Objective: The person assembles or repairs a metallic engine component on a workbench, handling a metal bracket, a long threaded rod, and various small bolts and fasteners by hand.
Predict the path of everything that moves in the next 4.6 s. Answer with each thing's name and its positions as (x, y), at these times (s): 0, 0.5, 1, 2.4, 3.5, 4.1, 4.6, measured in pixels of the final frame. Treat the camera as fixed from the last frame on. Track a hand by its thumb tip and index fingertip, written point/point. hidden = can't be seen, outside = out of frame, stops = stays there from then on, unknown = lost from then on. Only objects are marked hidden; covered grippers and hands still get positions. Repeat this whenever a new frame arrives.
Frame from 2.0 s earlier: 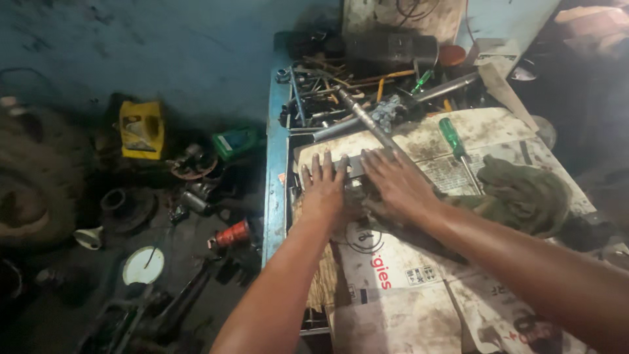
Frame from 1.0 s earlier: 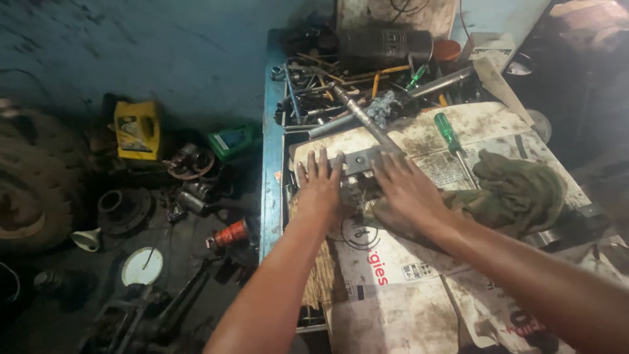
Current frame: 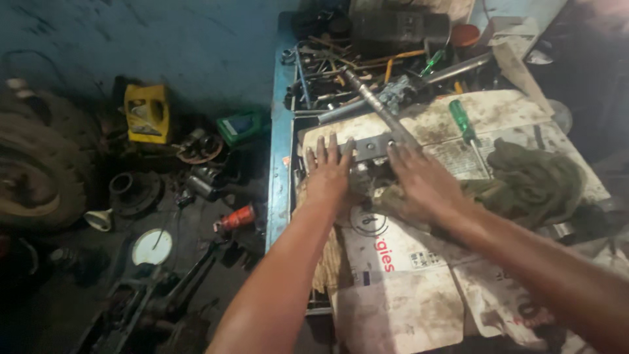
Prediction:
grey metal bracket with holes and bolts: (368, 149) (367, 146) (362, 148) (362, 161) (344, 163) (331, 162) (333, 162)
left hand: (360, 180)/(354, 128) (355, 196)/(347, 142) (353, 195)/(346, 141) (329, 193)/(336, 155) (315, 184)/(317, 158) stops
right hand: (378, 201)/(394, 145) (375, 192)/(384, 135) (368, 183)/(379, 134) (371, 185)/(389, 133) (322, 207)/(324, 157) (329, 189)/(344, 145) (330, 183)/(343, 151)

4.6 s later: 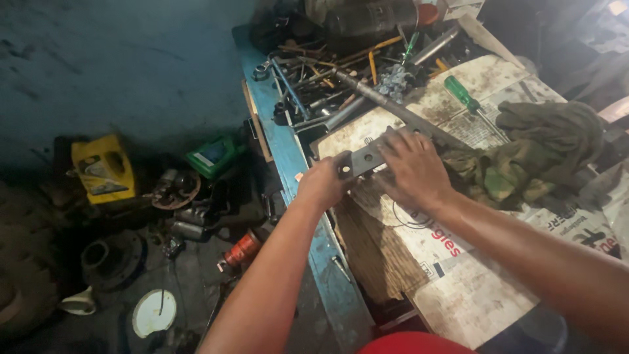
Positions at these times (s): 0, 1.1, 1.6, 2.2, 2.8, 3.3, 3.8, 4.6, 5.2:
grey metal bracket with holes and bolts: (371, 156) (380, 150) (376, 149) (375, 150) (378, 148) (380, 145) (365, 170) (362, 165) (360, 162)
left hand: (354, 182)/(350, 157) (354, 180)/(345, 153) (353, 178)/(346, 152) (354, 177)/(344, 150) (354, 178)/(345, 158) (338, 175)/(350, 149) (352, 181)/(349, 181) (347, 191)/(343, 156) (351, 185)/(341, 157)
right hand: (377, 178)/(381, 143) (361, 196)/(367, 149) (390, 163)/(403, 116) (363, 184)/(370, 135) (360, 203)/(361, 157) (374, 180)/(370, 152) (390, 148)/(383, 144) (379, 187)/(372, 149) (379, 167)/(380, 139)

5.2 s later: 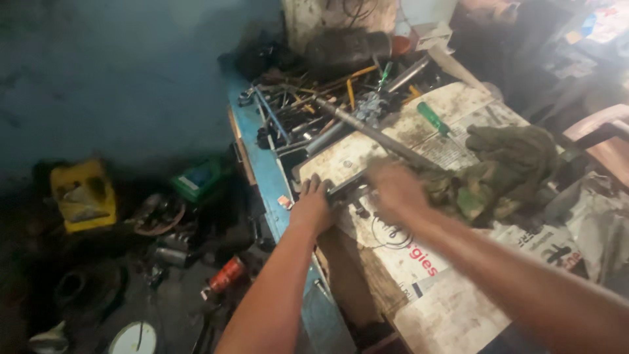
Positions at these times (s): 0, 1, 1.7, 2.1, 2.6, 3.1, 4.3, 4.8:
grey metal bracket with holes and bolts: (348, 187) (367, 180) (385, 180) (377, 182) (374, 175) (375, 174) (374, 172) (372, 167)
left hand: (339, 208)/(330, 181) (347, 209)/(343, 183) (379, 213)/(365, 194) (349, 209)/(345, 191) (359, 206)/(349, 187) (361, 208)/(350, 173) (357, 209)/(349, 173) (351, 206)/(348, 171)
right hand: (366, 192)/(366, 165) (397, 184)/(391, 176) (405, 199)/(394, 183) (404, 203)/(386, 190) (386, 208)/(382, 196) (379, 225)/(377, 190) (376, 223)/(371, 184) (375, 220)/(369, 185)

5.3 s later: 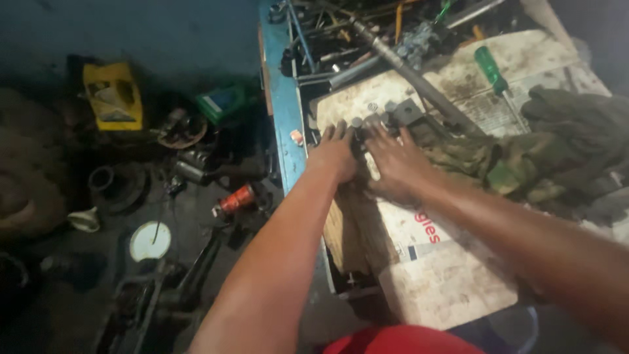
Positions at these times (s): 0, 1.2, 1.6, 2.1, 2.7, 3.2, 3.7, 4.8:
grey metal bracket with holes and bolts: (376, 124) (372, 133) (387, 138) (373, 127) (369, 139) (358, 134) (373, 133) (362, 135)
left hand: (350, 163)/(349, 126) (354, 158)/(347, 124) (352, 159)/(343, 125) (347, 158)/(348, 128) (341, 161)/(340, 130) (329, 167)/(329, 135) (345, 161)/(344, 131) (339, 162)/(341, 134)
right hand: (367, 185)/(367, 138) (425, 161)/(427, 107) (473, 182)/(473, 137) (461, 167)/(461, 126) (455, 128)/(457, 93) (452, 122)/(453, 90) (397, 135)/(401, 103) (358, 193)/(362, 153)

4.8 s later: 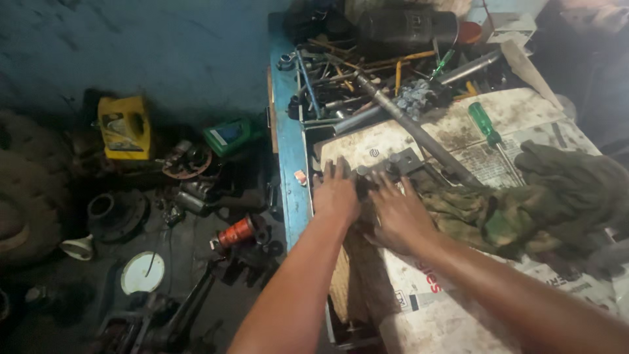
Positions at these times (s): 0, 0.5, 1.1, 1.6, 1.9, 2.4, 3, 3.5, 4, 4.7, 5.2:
grey metal bracket with holes and bolts: (375, 173) (374, 177) (371, 176) (367, 177) (374, 182) (375, 182) (370, 183) (368, 174) (367, 176) (362, 175) (363, 180)
left hand: (352, 199)/(354, 170) (354, 202)/(354, 174) (347, 201)/(354, 172) (350, 205)/(351, 174) (348, 202)/(355, 174) (347, 204)/(350, 180) (385, 221)/(360, 183) (408, 211)/(370, 167) (404, 216)/(369, 172) (378, 212)/(361, 160) (373, 211)/(371, 165)
right hand: (371, 232)/(375, 191) (369, 233)/(374, 191) (367, 240)/(372, 198) (365, 215)/(375, 176) (390, 193)/(391, 183) (436, 149)/(439, 154) (397, 182)/(401, 170) (394, 172)/(423, 136) (401, 176)/(397, 151) (383, 210)/(392, 186) (382, 209)/(389, 186)

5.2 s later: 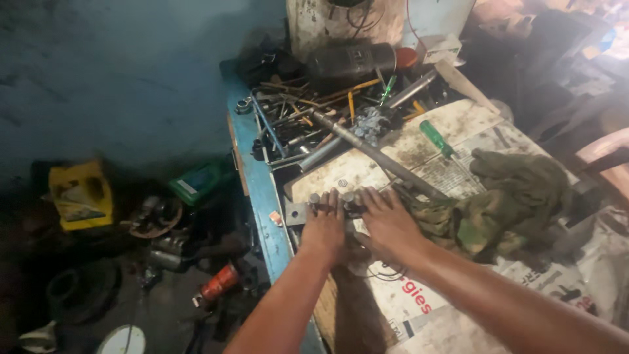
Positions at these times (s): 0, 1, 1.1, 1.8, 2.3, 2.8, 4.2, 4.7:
grey metal bracket with holes and bolts: (337, 208) (345, 211) (343, 207) (345, 211) (347, 209) (351, 211) (343, 206) (348, 206)
left hand: (352, 236)/(342, 192) (356, 229)/(346, 198) (358, 232)/(343, 195) (371, 241)/(343, 196) (375, 243)/(340, 194) (386, 253)/(345, 199) (383, 249)/(341, 196) (374, 247)/(342, 201)
right hand: (360, 235)/(363, 211) (368, 234)/(373, 193) (376, 241)/(378, 199) (371, 231)/(368, 194) (378, 237)/(375, 205) (381, 238)/(374, 200) (379, 227)/(359, 199) (384, 241)/(367, 195)

